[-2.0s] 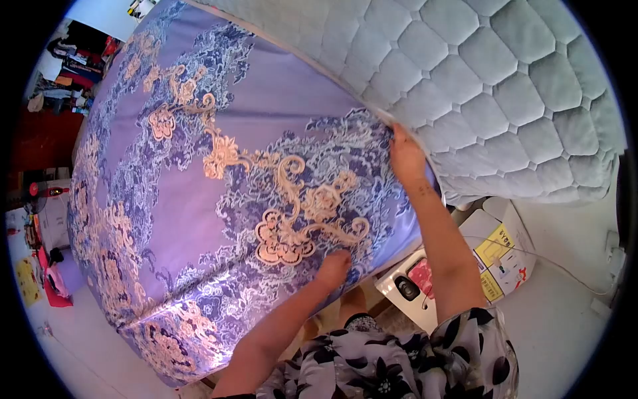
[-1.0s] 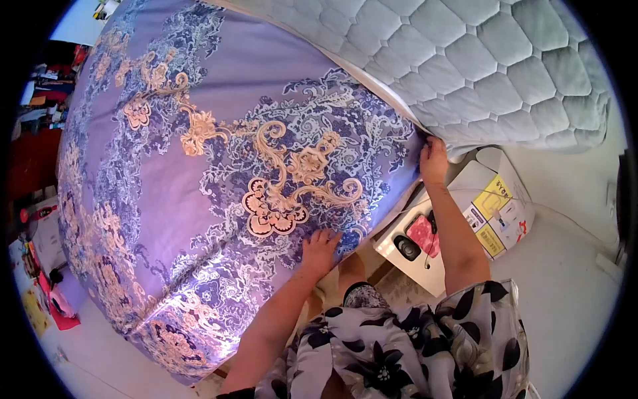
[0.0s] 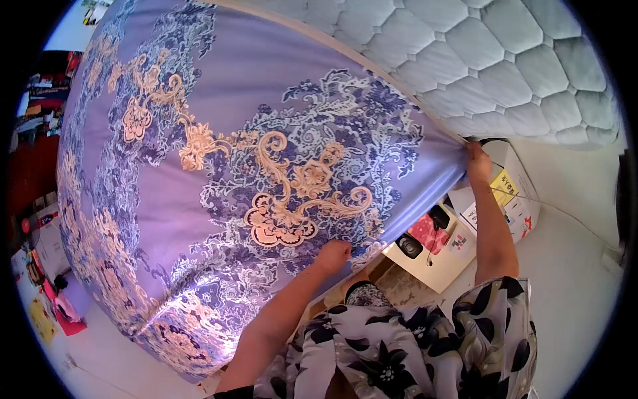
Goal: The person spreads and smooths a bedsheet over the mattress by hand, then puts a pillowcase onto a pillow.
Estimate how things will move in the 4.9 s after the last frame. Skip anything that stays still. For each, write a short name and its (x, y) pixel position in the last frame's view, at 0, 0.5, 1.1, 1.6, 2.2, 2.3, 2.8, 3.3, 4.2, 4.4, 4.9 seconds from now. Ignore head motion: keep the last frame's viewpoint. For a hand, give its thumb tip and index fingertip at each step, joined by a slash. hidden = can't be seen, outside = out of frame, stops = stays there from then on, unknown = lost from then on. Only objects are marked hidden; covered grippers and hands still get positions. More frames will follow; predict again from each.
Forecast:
purple floral bedsheet: (199, 175) (205, 180) (198, 178) (191, 190) (194, 203) (195, 203) (190, 202) (194, 203) (181, 193) (181, 187) (175, 173)
left hand: (349, 256)/(345, 255) (350, 277)/(349, 269) (289, 254)/(303, 243) (282, 269)/(289, 258) (300, 272)/(299, 263) (306, 268)/(306, 261) (308, 263)/(318, 264) (308, 265)/(316, 264) (232, 219)/(210, 245) (230, 209)/(214, 242) (233, 206)/(211, 241)
right hand: (468, 145)/(469, 145) (426, 166)/(429, 158) (399, 129)/(409, 128) (399, 126)/(385, 121) (404, 137)/(396, 132) (406, 139)/(407, 134) (368, 101)/(386, 75) (386, 107)/(388, 107) (317, 76)/(339, 54) (330, 53)/(337, 64) (243, 36)/(257, 15)

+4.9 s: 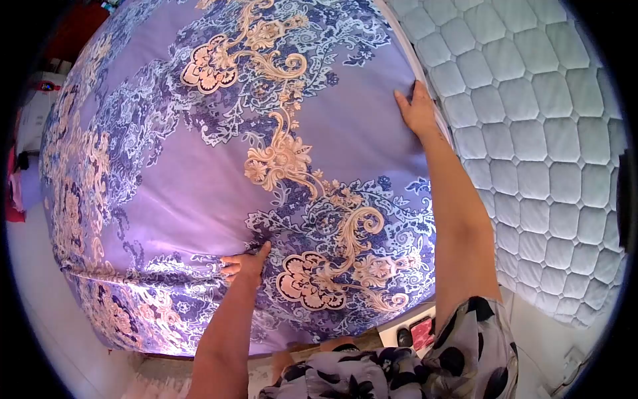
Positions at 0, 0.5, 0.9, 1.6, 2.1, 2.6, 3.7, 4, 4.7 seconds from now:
purple floral bedsheet: (224, 170) (221, 180) (228, 182) (225, 179) (229, 179) (228, 182) (238, 181) (239, 185) (219, 207)
right hand: (396, 91)/(418, 80) (419, 103)/(425, 94) (414, 85)/(423, 86) (439, 81)/(432, 80) (421, 80)/(422, 80) (416, 81)/(421, 78) (410, 113)/(424, 99) (423, 109)/(423, 106) (458, 197)/(462, 182)

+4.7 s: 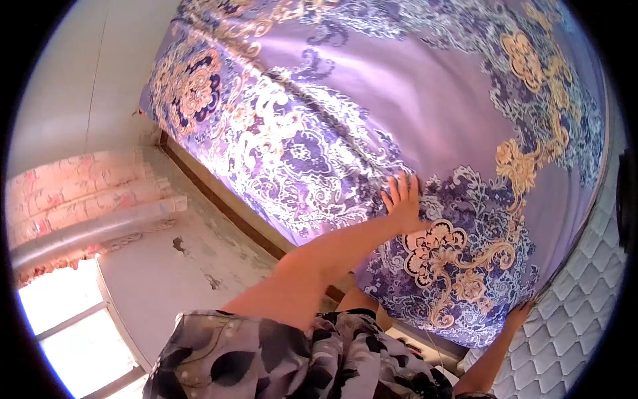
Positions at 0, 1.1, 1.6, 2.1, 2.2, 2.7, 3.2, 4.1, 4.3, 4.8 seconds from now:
purple floral bedsheet: (399, 120) (238, 73) (230, 75) (207, 65) (207, 62) (191, 67) (171, 55) (159, 51) (154, 49) (176, 53)
left hand: (430, 229)/(414, 180) (223, 180)/(224, 180) (203, 151)/(213, 156) (200, 183)/(201, 187) (200, 182)/(203, 186) (171, 131)/(182, 137) (145, 133)/(150, 134) (138, 111)/(140, 113) (137, 124)/(139, 126) (138, 104)/(139, 96)
right hand: (522, 303)/(531, 299) (241, 180)/(259, 146) (252, 179)/(269, 144) (238, 177)/(253, 144) (233, 172)/(253, 141) (226, 187)/(233, 158) (169, 117)/(180, 96) (170, 115)/(184, 94) (167, 115)/(181, 93) (155, 122)/(157, 106)

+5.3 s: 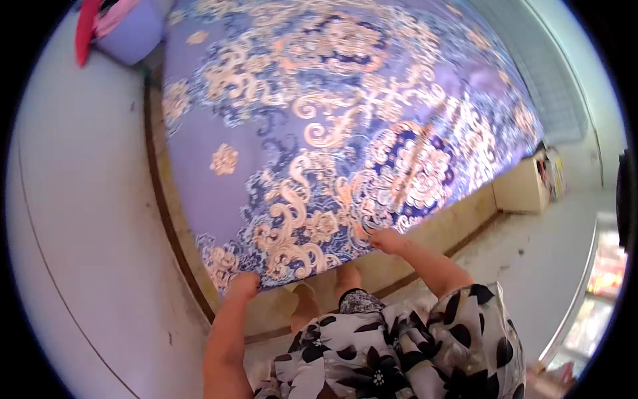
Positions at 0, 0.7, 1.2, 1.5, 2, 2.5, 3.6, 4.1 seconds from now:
purple floral bedsheet: (334, 110) (362, 106) (338, 115) (348, 107) (387, 98) (400, 102) (333, 164) (336, 158)
left hand: (252, 288)/(251, 287) (254, 294)/(251, 274) (244, 293)/(245, 265) (237, 286)/(241, 275) (252, 268)/(246, 261) (291, 292)/(299, 263) (230, 273)/(237, 267) (232, 280)/(223, 264)
right hand: (378, 248)/(375, 246) (420, 258)/(419, 254) (359, 287)/(356, 274) (355, 299)/(353, 292) (395, 280)/(392, 275) (410, 240)/(406, 222) (366, 222)/(355, 225) (383, 215)/(375, 207)

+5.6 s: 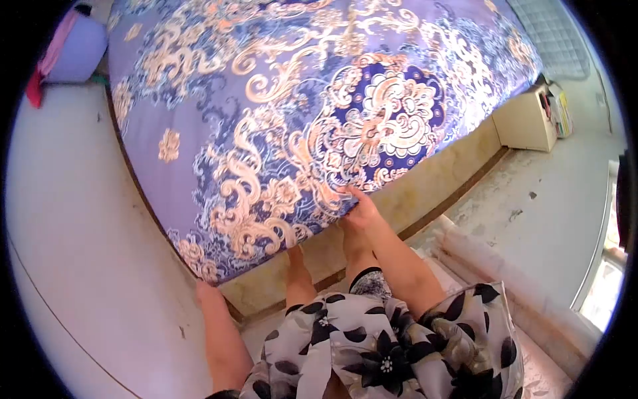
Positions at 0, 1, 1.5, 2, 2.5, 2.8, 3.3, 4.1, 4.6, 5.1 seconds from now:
purple floral bedsheet: (304, 90) (410, 40) (438, 44) (460, 18) (465, 25) (477, 26) (489, 30) (467, 18) (490, 25) (480, 18)
left hand: (194, 274)/(203, 267) (381, 146)/(374, 128) (421, 165)/(419, 119) (472, 126)/(471, 92) (480, 107)/(478, 98) (482, 105)/(478, 97) (512, 87)/(507, 78) (510, 88)/(502, 80) (501, 103)/(494, 83) (500, 98)/(485, 84)
right hand: (350, 185)/(340, 183) (435, 134)/(428, 136) (457, 134)/(449, 131) (484, 106)/(466, 101) (487, 92)/(470, 106) (508, 93)/(493, 86) (505, 91)/(499, 82) (478, 86)/(473, 84) (527, 67)/(521, 67) (526, 76)/(523, 73)

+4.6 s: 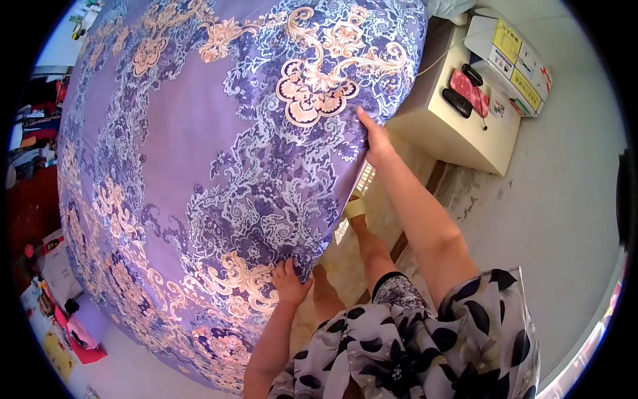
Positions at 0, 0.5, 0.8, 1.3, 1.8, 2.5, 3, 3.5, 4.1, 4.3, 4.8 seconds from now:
purple floral bedsheet: (204, 170) (196, 151) (191, 141) (222, 129) (248, 180) (231, 201) (210, 166) (209, 126) (211, 117) (211, 115) (218, 96)
left hand: (311, 280)/(288, 259) (309, 270)/(285, 251) (308, 267)/(284, 253) (296, 279)/(298, 298) (286, 271)/(304, 267) (290, 295)/(310, 292) (307, 221)/(257, 225) (315, 215)/(260, 223) (315, 216)/(261, 224) (315, 218)/(261, 225) (315, 222)/(261, 225)
right hand: (359, 109)/(352, 111) (387, 95)/(380, 89) (398, 52)/(387, 59) (426, 42)/(421, 41) (406, 10)/(414, 18) outside (370, 33)/(371, 13) outside outside/(412, 3) (428, 12)/(424, 13) (429, 18)/(424, 15)

